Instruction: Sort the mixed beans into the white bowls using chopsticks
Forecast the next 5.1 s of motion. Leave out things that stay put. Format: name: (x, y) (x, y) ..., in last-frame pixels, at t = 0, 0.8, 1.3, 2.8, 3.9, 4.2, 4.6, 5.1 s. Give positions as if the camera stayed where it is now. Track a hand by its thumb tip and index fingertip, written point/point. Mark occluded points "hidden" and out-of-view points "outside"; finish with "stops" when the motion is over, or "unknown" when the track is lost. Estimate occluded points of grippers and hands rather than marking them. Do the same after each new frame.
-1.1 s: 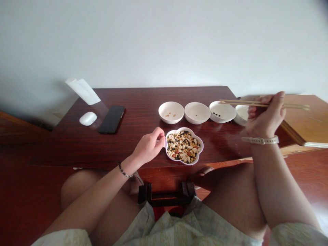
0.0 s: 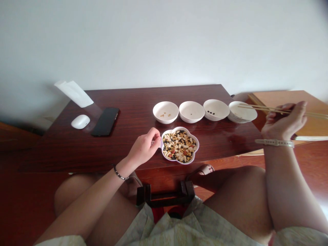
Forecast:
pair of wooden chopsticks: (283, 111) (234, 105) (202, 120) (203, 119) (201, 110) (197, 115) (189, 120) (187, 120)
right hand: (308, 105)/(290, 111) (246, 89)/(234, 105) (202, 108)/(199, 121) (206, 102)/(203, 117) (211, 96)/(203, 109) (201, 102)/(194, 115) (188, 111)/(183, 120) (184, 113)/(183, 121)

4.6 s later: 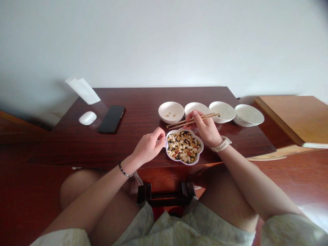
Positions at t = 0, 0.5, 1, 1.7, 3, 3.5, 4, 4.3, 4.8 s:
left hand: (164, 138)/(164, 140) (164, 138)/(163, 140) (162, 132)/(162, 136) (163, 129)/(166, 129) (161, 132)/(162, 134) (159, 133)/(161, 134) (160, 133)/(160, 135) (160, 133)/(163, 134) (158, 133)/(160, 135)
right hand: (193, 112)/(188, 121) (189, 113)/(188, 122) (193, 111)/(190, 120) (193, 111)/(189, 121) (189, 120)/(190, 119) (192, 116)/(192, 116) (193, 116)/(193, 116) (193, 116)/(193, 115) (199, 111)/(194, 115)

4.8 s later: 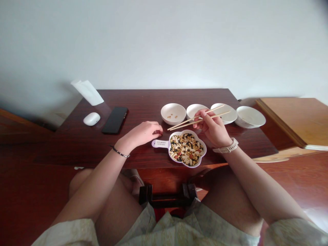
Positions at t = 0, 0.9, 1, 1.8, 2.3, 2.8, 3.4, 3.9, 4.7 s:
pair of wooden chopsticks: (198, 120) (197, 121) (197, 121) (197, 121) (198, 120) (206, 117) (199, 125) stops
left hand: (160, 134)/(162, 136) (153, 134)/(156, 138) (153, 134)/(155, 138) (153, 133)/(158, 134) (154, 132)/(158, 134) (169, 137)/(171, 137) (168, 132)/(165, 142) stops
right hand: (202, 112)/(197, 116) (198, 116)/(196, 117) (198, 116)/(196, 117) (198, 115)/(196, 117) (199, 115)/(197, 116) (209, 109)/(205, 114) (199, 117)/(195, 123) (195, 120)/(193, 126) (197, 119)/(194, 125)

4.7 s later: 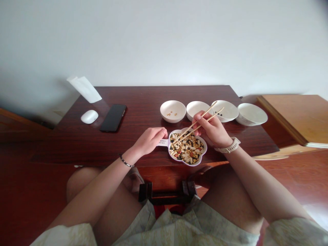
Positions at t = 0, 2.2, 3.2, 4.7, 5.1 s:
pair of wooden chopsticks: (197, 124) (300, 115) (207, 122) (204, 125) (204, 125)
right hand: (197, 116)/(194, 122) (325, 110)/(308, 113) (206, 114)/(203, 121) (203, 117)/(200, 125) (202, 119)/(199, 124)

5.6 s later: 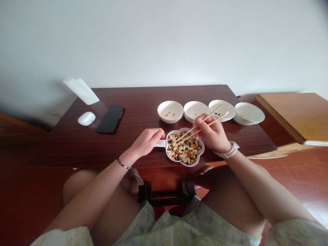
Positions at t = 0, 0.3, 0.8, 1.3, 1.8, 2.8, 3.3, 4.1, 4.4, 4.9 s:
pair of wooden chopsticks: (200, 126) (206, 122) (247, 108) (294, 111) (282, 109) (204, 120) (198, 125) (198, 125) (200, 123) (201, 123)
right hand: (197, 121)/(195, 127) (205, 114)/(202, 122) (251, 97)/(246, 105) (310, 109)/(304, 110) (293, 101)/(285, 105) (205, 112)/(201, 119) (195, 119)/(193, 125) (195, 119)/(194, 125) (197, 118)/(195, 124) (198, 117)/(197, 124)

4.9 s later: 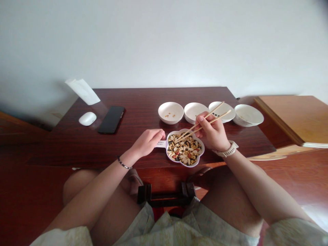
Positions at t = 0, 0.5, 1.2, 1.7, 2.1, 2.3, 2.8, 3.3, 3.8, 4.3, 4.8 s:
pair of wooden chopsticks: (201, 124) (200, 124) (218, 107) (214, 109) (202, 120) (198, 123) (197, 124) (198, 124) (208, 111) (209, 109) (199, 121)
right hand: (199, 118)/(197, 125) (196, 119)/(194, 125) (217, 98)/(212, 106) (215, 100)/(210, 108) (200, 113)/(198, 121) (195, 117)/(194, 125) (193, 121)/(192, 126) (194, 119)/(193, 125) (210, 101)/(206, 109) (212, 100)/(207, 107) (198, 114)/(196, 121)

